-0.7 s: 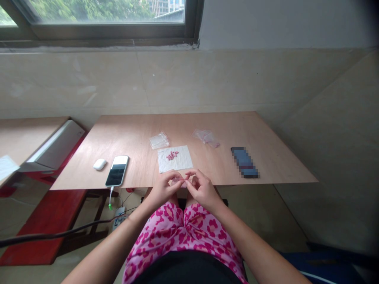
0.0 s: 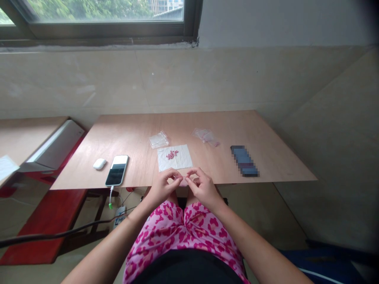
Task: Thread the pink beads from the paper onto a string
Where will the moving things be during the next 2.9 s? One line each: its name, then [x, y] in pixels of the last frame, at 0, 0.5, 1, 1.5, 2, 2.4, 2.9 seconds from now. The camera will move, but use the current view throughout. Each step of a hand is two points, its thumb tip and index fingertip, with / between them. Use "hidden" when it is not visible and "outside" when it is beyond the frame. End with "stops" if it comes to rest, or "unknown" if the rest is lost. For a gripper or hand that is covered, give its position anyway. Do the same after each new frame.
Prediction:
small pink bead: [186, 178] [186, 178] [185, 179] [184, 178] [184, 177] [194, 164] [216, 147]
thin clear beading string: [183, 178] [184, 179] [183, 179] [183, 178] [182, 177] [182, 167] [192, 158]
left hand: [181, 178]/[181, 180] [182, 179]/[183, 180] [182, 179]/[183, 180] [182, 178]/[183, 180] [180, 175]/[178, 177] [173, 169]/[168, 170] [170, 167]/[170, 171]
right hand: [187, 179]/[187, 177] [187, 179]/[188, 178] [186, 179]/[188, 180] [186, 180]/[187, 178] [185, 178]/[189, 175] [195, 163]/[194, 163] [217, 148]/[216, 147]

